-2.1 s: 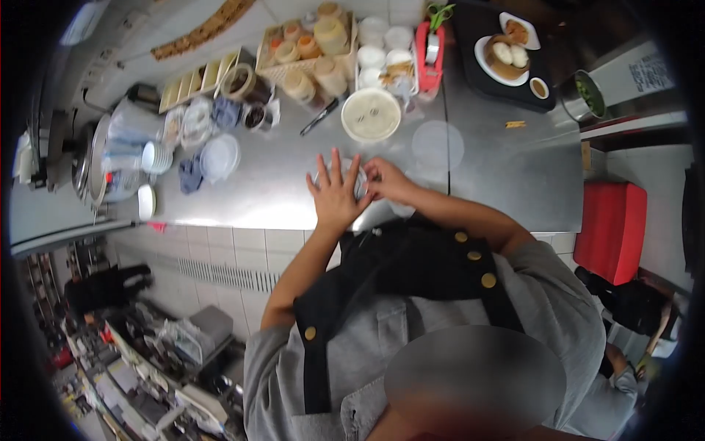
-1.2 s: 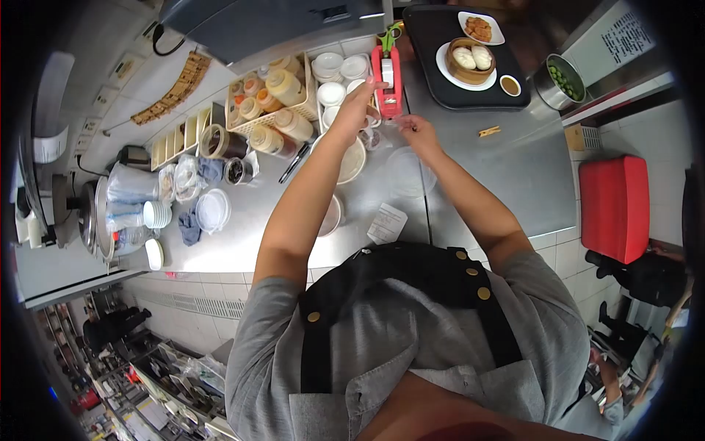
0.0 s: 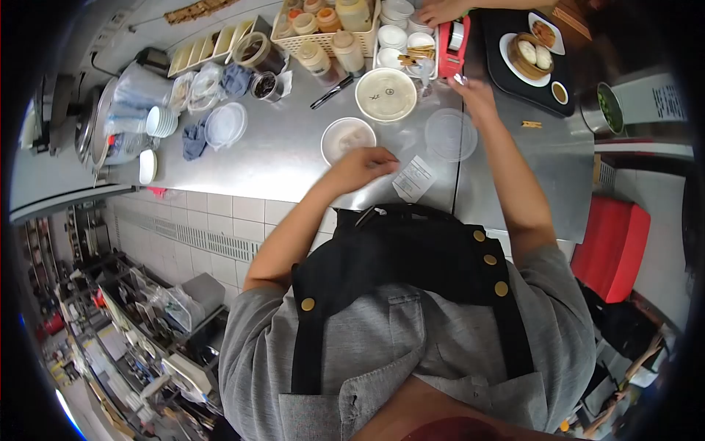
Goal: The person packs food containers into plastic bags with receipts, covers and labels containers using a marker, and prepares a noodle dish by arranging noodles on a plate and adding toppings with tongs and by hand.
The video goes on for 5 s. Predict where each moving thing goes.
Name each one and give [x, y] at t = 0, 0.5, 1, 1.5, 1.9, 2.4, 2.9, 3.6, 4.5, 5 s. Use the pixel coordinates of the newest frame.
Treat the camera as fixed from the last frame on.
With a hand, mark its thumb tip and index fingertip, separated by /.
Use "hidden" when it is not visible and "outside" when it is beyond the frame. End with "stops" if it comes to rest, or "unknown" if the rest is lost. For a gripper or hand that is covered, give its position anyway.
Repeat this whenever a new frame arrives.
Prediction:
black marker: [332, 93] [332, 93] [332, 93] [332, 93] [332, 93] [332, 93] [332, 93] [341, 114] [297, 138] [308, 139]
strip of clear tape: [393, 107] [348, 138] [348, 149] [342, 146] [352, 143] [336, 145] [337, 148] hidden hidden hidden
left hand: [391, 163]/[392, 160] [309, 135]/[300, 131] [315, 135]/[310, 138] [311, 153]/[317, 139] [316, 143]/[330, 140] [343, 138]/[324, 136] [312, 114]/[310, 112] [311, 118]/[310, 115] [317, 129]/[308, 139] [323, 131]/[314, 143]
right hand: [449, 86]/[454, 92] [394, 128]/[398, 134] [380, 140]/[384, 137] [362, 149]/[362, 137] [365, 151]/[368, 141] [351, 136]/[359, 127] [361, 141]/[372, 126] [369, 129]/[368, 115] [375, 183]/[383, 176] [374, 183]/[383, 178]

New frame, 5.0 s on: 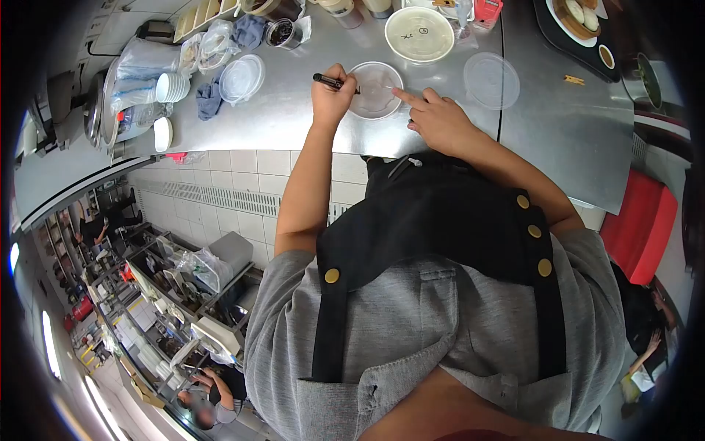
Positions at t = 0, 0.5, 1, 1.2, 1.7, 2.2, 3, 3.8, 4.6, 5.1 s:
white takeout tub with clear lid and pinkish contents: [373, 90] [373, 90] [373, 90] [373, 90] [373, 90] [373, 90] [373, 90] [373, 91] [606, 110] [628, 157]
lidded takeout tub with pale contents: [419, 35] [419, 35] [419, 35] [419, 35] [419, 35] [419, 35] [419, 35] [420, 35] [606, 155] [608, 161]
black marker: [334, 83] [337, 83] [338, 84] [341, 84] [346, 82] [351, 81] [385, 82] [332, 97] [576, 74] [623, 136]
left hand: [351, 72]/[341, 86] [356, 75]/[346, 87] [359, 76]/[349, 86] [361, 78]/[350, 87] [367, 78]/[354, 86] [372, 78]/[357, 88] [414, 75]/[392, 87] [351, 92]/[345, 81] [595, 104]/[598, 93] [635, 155]/[627, 135]
right hand: [412, 128]/[422, 123] [413, 129]/[423, 124] [413, 129]/[424, 125] [413, 130]/[423, 126] [413, 130]/[425, 126] [413, 131]/[425, 126] [409, 101]/[406, 89] [431, 57]/[442, 48] [604, 172]/[612, 172] [610, 171]/[614, 174]

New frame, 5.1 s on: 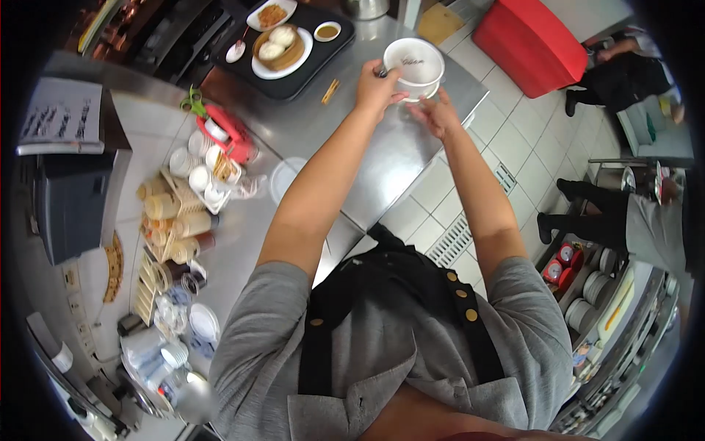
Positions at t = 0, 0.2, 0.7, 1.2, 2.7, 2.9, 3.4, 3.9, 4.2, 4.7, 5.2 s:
black marker: [381, 72] [327, 127] [300, 265] [317, 261] [285, 292] [289, 287] [289, 297] [255, 269] stops
small clear plastic bag: [252, 186] [252, 186] [252, 186] [252, 186] [344, 71] [366, 60] [362, 74] stops
wooden clothespin: [329, 92] [329, 92] [329, 92] [329, 92] [329, 92] [329, 92] [297, 112] [263, 167] [247, 197] stops
white plate of fried noodles: hidden hidden hidden hidden [225, 351] [225, 351] [225, 351] [225, 351] [224, 338] [231, 325] [222, 337]
left hand: [398, 69]/[382, 65] [327, 119]/[328, 115] [299, 275]/[288, 253] [315, 271]/[307, 251] [288, 295]/[280, 281] [292, 289]/[283, 277] [291, 305]/[283, 300] [224, 344]/[220, 339] [240, 362]/[231, 354] [231, 363]/[221, 358] [209, 351]/[207, 351]
right hand: [421, 97]/[433, 86] [411, 128]/[420, 117] [334, 261]/[312, 259] [340, 259]/[318, 259] [341, 96]/[351, 74] [326, 100]/[337, 72] [300, 119]/[294, 114] [235, 235]/[223, 231] [219, 295]/[220, 289] [210, 300]/[210, 298] [214, 330]/[211, 330]

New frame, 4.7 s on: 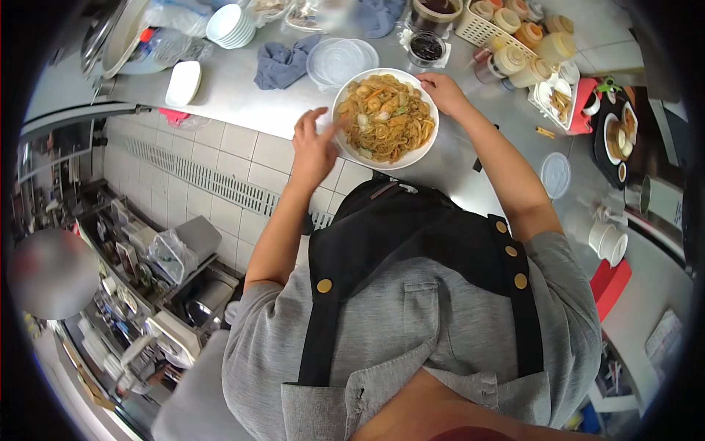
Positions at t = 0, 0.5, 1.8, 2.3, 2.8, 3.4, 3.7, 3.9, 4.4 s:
metal tongs: hidden hidden hidden hidden hidden [334, 52] [393, 83] [393, 92] [395, 91]
left hand: [330, 141]/[337, 122] [329, 94]/[326, 90] outside outside [238, 53]/[234, 65] [311, 61]/[313, 56] [367, 82]/[381, 70] [374, 85]/[389, 78] [374, 84]/[390, 77]
right hand: [419, 83]/[415, 79] [401, 106]/[400, 100] [491, 149]/[506, 137] [510, 193]/[527, 185] [507, 164]/[521, 154] [505, 163]/[519, 152] [513, 186]/[527, 179] stops

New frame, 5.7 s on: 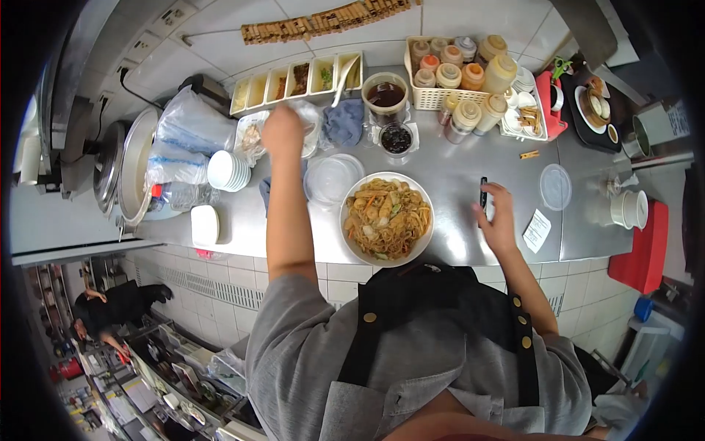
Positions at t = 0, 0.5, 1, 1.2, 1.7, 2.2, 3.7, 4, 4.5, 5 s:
white plate of fried noodles: [387, 219] [387, 219] [386, 219] [388, 218] [384, 222] [386, 220] [397, 219] [397, 220] [402, 201] [397, 198]
blue-gray cloth: [267, 190] [273, 196] [288, 207] [308, 213] [317, 214] [316, 213] [315, 214] [325, 231] [336, 233] [290, 183]
left hand: [293, 113]/[289, 120] [261, 205]/[260, 204] [299, 220]/[293, 220] [329, 197]/[325, 196] [325, 198]/[323, 198] [326, 197]/[324, 197] [354, 214]/[347, 213] [361, 235]/[349, 240] [372, 234]/[362, 236] [266, 168]/[258, 169]
right hand: [476, 207]/[484, 189] [269, 212]/[269, 201] [370, 167]/[369, 166] [382, 176]/[382, 174] [385, 194]/[379, 197] [366, 179]/[367, 177] [410, 178]/[411, 176] [419, 182]/[420, 179] [438, 221]/[436, 222] [464, 228]/[463, 224]

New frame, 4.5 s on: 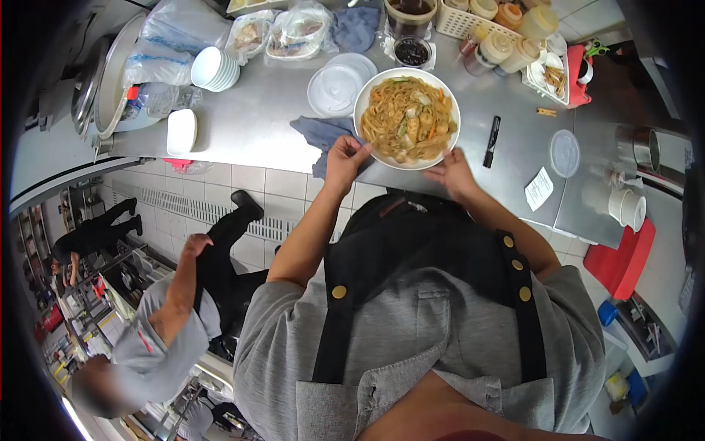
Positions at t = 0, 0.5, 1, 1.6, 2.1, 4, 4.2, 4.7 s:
blue-gray cloth: [327, 141] [283, 79] stops
small metal spoon: hidden hidden hidden outside outside [358, 13] [386, 65] [400, 111]
left hand: [369, 146]/[357, 147] [260, 58]/[250, 58] outside outside outside [335, 17]/[338, 15] [363, 67]/[365, 64] [370, 118]/[384, 112]
right hand: [443, 148]/[440, 149] [471, 161]/[469, 158] [530, 271]/[537, 270] [508, 271]/[513, 267] [497, 267]/[496, 274] [498, 251]/[498, 250] [504, 246]/[505, 243] [502, 246]/[502, 244]

